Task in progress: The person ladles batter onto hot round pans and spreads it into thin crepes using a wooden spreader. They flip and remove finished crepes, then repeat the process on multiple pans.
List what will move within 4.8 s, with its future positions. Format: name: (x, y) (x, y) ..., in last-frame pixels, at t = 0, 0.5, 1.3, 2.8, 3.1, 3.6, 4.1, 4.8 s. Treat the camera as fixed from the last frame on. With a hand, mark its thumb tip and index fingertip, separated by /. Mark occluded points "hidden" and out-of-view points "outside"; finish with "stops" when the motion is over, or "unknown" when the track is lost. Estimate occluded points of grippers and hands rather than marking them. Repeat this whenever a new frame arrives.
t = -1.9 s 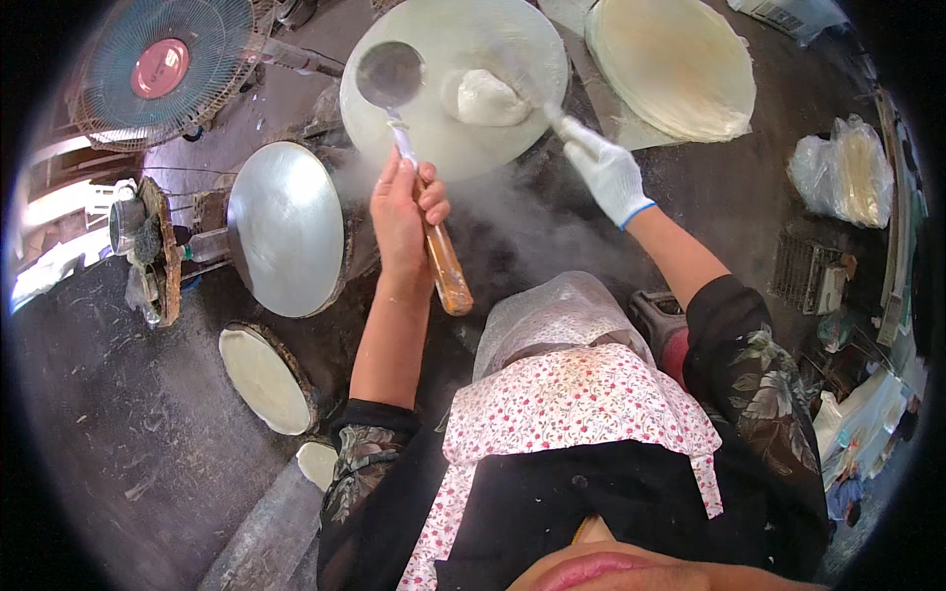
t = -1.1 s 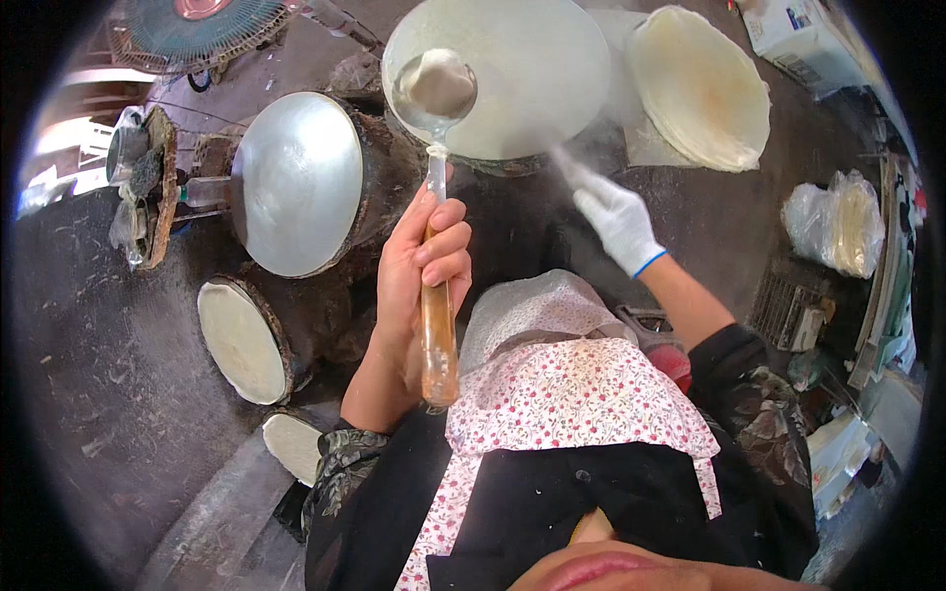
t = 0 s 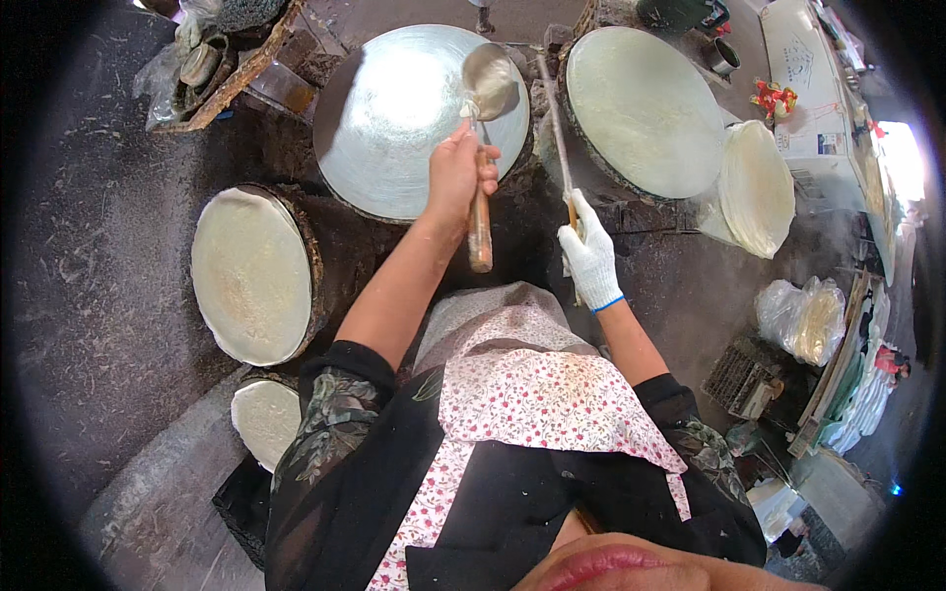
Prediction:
metal ladle with wooden handle: (479, 133) (433, 80) (326, 215) (344, 247) (357, 254) (387, 257) (402, 273) (412, 282)
long flat spreader with wooden handle: (560, 145) (525, 148) (495, 114) (408, 92) (418, 86) (392, 120) (436, 61) (415, 131)
left hand: (470, 135)/(476, 125) (426, 107)/(429, 83) (344, 260)/(332, 226) (368, 296)/(350, 263) (384, 298)/(364, 267) (424, 294)/(397, 270) (441, 307)/(411, 284) (450, 314)/(422, 294)
right hand: (565, 231)/(578, 197) (517, 225)/(535, 198) (488, 167)/(490, 138) (465, 139)/(452, 120) (469, 132)/(452, 113) (465, 131)/(446, 125) (478, 99)/(466, 89) (472, 119)/(458, 111)

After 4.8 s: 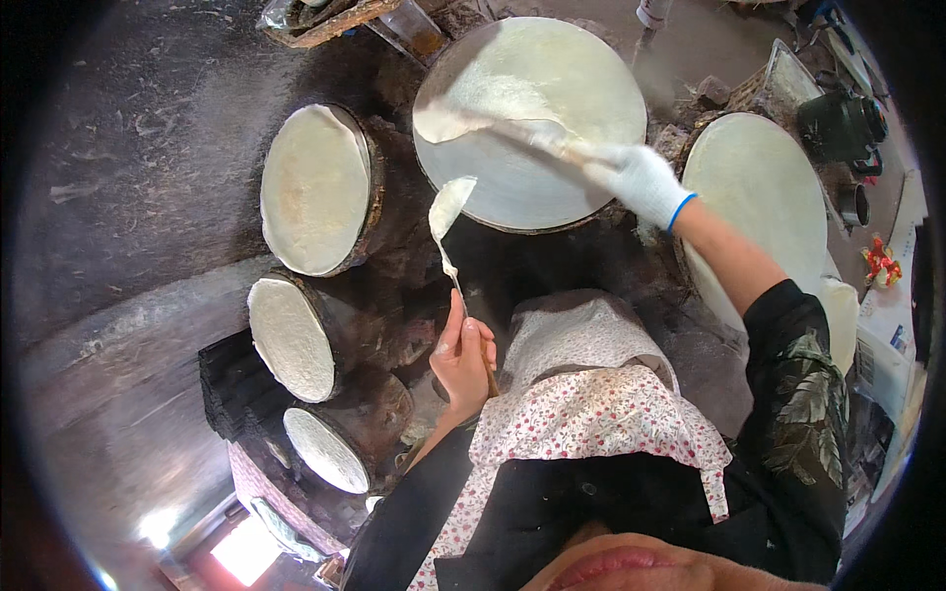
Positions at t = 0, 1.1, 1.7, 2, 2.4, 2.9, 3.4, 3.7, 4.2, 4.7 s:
metal ladle with wooden handle: (452, 276) (424, 208) (328, 247) (266, 281) (248, 300) (319, 296) (356, 314) (364, 314) (379, 337) (397, 330)
long flat spreader with wooden handle: (525, 133) (546, 140) (532, 151) (425, 131) (415, 132) (427, 165) (546, 189) (563, 180) (522, 164) (579, 182)
left hand: (470, 322)/(456, 290) (441, 240)/(428, 215) (348, 293)/(336, 248) (281, 318)/(286, 273) (256, 332)/(275, 306) (319, 324)/(334, 324) (356, 341)/(370, 346) (367, 347)/(385, 343) (392, 372)/(410, 365) (411, 367)/(429, 360)
right hand: (585, 149)/(576, 132) (606, 177)/(597, 156) (550, 265)/(555, 219) (434, 201)/(438, 164) (436, 210)/(442, 170) (449, 239)/(454, 198) (528, 266)/(539, 234) (566, 262)/(570, 231) (558, 249)/(554, 218) (599, 246)/(599, 218)

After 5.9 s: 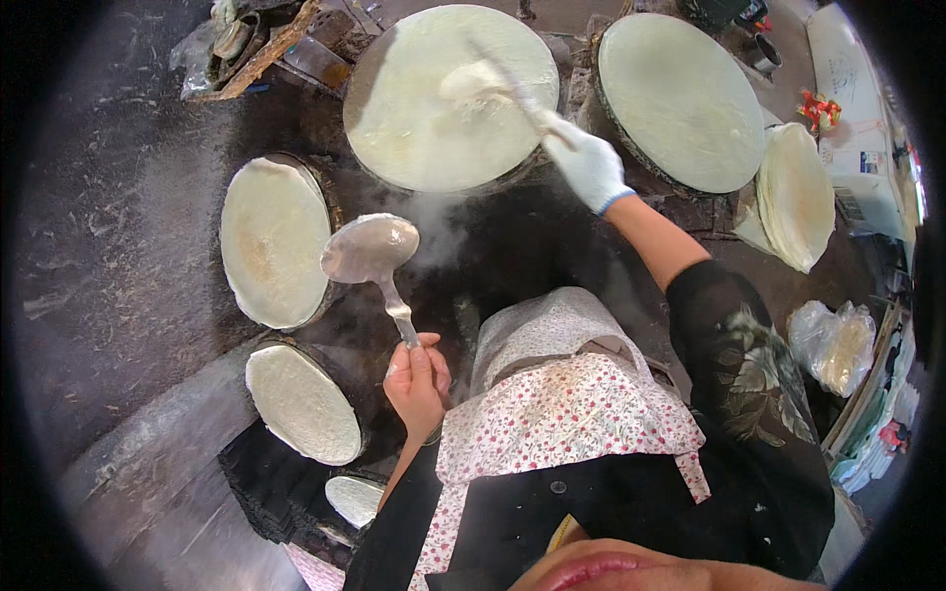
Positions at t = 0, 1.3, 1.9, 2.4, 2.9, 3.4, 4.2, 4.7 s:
metal ladle with wooden handle: (399, 313) (409, 204) (381, 222) (373, 301) (402, 380) (388, 442) (421, 471) (482, 473)
long flat spreader with wooden handle: (517, 95) (491, 129) (533, 79) (504, 136) (449, 142) (387, 219) (303, 401) (442, 359)
left hand: (417, 346)/(433, 338) (408, 204)/(419, 203) (372, 235)/(395, 204) (369, 319)/(380, 286) (404, 403)/(408, 370) (389, 457)/(391, 429) (435, 490)/(423, 465) (492, 483)/(483, 464)
right hand: (552, 140)/(553, 118) (547, 179)/(542, 153) (581, 142)/(564, 113) (547, 205)/(543, 180) (519, 163)/(508, 137) (466, 263)/(433, 229) (352, 364)/(339, 383) (415, 330)/(415, 330)

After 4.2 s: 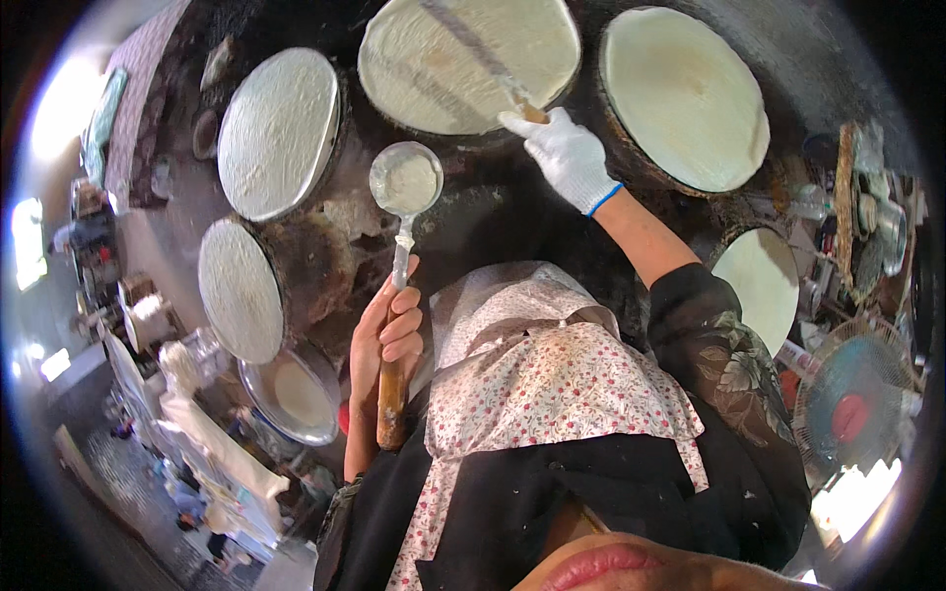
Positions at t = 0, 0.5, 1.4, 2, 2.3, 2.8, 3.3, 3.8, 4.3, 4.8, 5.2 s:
metal ladle with wooden handle: (402, 260) (375, 305) (378, 310) (383, 310) (374, 301) (383, 285) (418, 272) (408, 271) (308, 262) (327, 251) (336, 240)
long flat spreader with wooden handle: (480, 59) (469, 206) (484, 167) (485, 182) (487, 219) (587, 102) (643, 81) (663, 53) (418, 47) (426, 89) (604, 33)
thin crepe with browned center: (684, 98) (684, 98) (684, 98) (684, 98) (684, 98) (684, 98) (675, 123) (763, 147) (440, 78) stops
left hand: (381, 289)/(407, 259) (369, 327)/(384, 302) (373, 335)/(385, 311) (379, 332)/(392, 309) (366, 327)/(382, 300) (369, 312)/(392, 284) (395, 299)/(422, 273) (388, 301)/(412, 273) (294, 289)/(315, 261) (308, 278)/(332, 253) (318, 268)/(343, 242)
right hand: (531, 148)/(508, 125) (514, 187)/(511, 184) (526, 137)/(529, 134) (528, 158)/(524, 154) (546, 224)/(537, 217) (594, 192)/(600, 154) (627, 158)/(632, 137) (686, 88)/(694, 90) (450, 115)/(455, 116) (456, 168)/(448, 148) (580, 58)/(594, 67)

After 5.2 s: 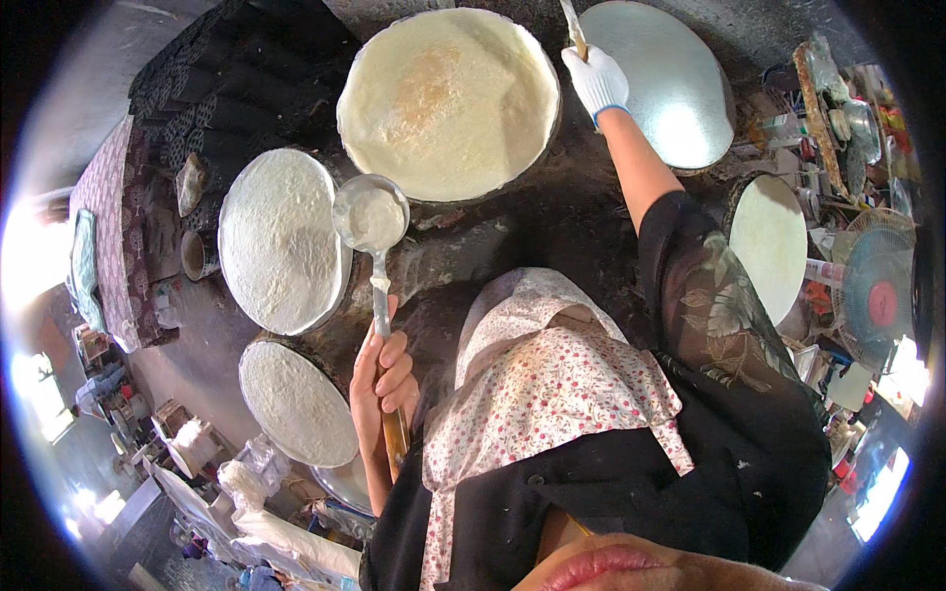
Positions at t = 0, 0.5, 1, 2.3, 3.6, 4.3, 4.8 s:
metal ladle with wooden handle: (380, 301) (392, 305) (412, 324) (607, 424) (411, 431) (350, 576) (371, 540)
long flat spreader with wooden handle: (571, 21) (528, 30) (780, 185) (737, 372) (410, 426) (344, 565) (326, 499)
thin crepe with browned center: (448, 103) (445, 101) (715, 212) (738, 430) hidden hidden hidden
left hand: (370, 336)/(387, 301) (386, 346)/(399, 308) (400, 361)/(424, 324) (580, 454)/(602, 423) (410, 431)/(413, 435) (350, 575)/(363, 583) (368, 540)/(381, 551)
right hand: (557, 51)/(569, 57) (524, 69)/(543, 76) (737, 194)/(728, 194) (704, 416)/(715, 417) (442, 432)/(434, 419) (404, 552)/(375, 548) (406, 500)/(375, 487)

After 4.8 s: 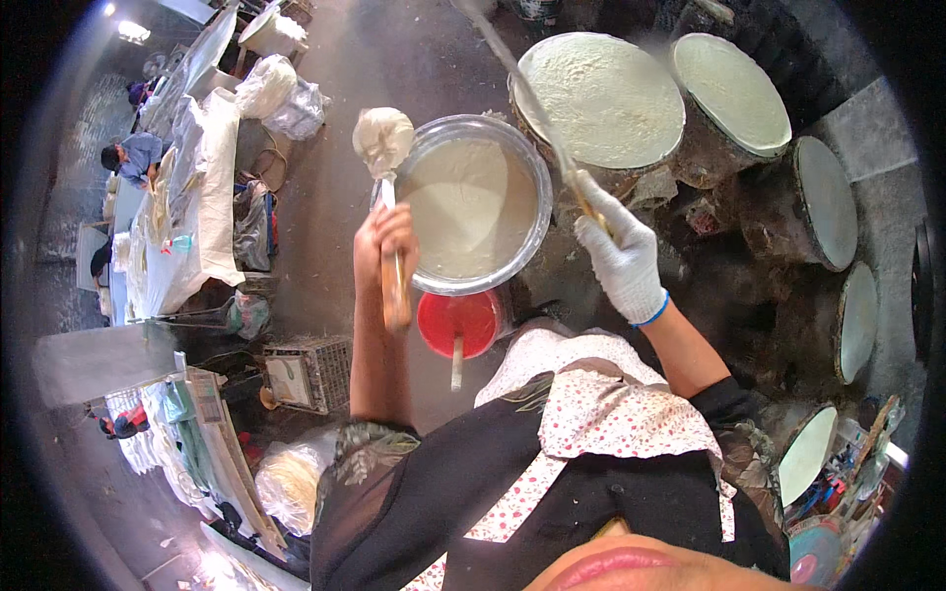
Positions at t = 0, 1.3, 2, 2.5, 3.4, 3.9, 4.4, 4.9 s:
metal ladle with wooden handle: (387, 199) (854, 340) (892, 285) (864, 279) (867, 282) (866, 293) (862, 300) (859, 300)
long flat spreader with wooden handle: (538, 112) (834, 404) (856, 361) (853, 366) (859, 364) (861, 340) (860, 326) (868, 349)
left hand: (379, 196)/(372, 219) (850, 343)/(855, 338) (884, 290)/(890, 285) (859, 279)/(861, 278) (859, 283)/(866, 280) (859, 298)/(865, 290) (855, 311)/(862, 296) (852, 313)/(858, 296)
right hand: (581, 225)/(581, 181) (807, 410)/(812, 412) (840, 361)/(840, 367) (844, 360)/(845, 366) (847, 359)/(851, 364) (843, 357)/(847, 356) (850, 354)/(855, 347) (857, 357)/(859, 350)

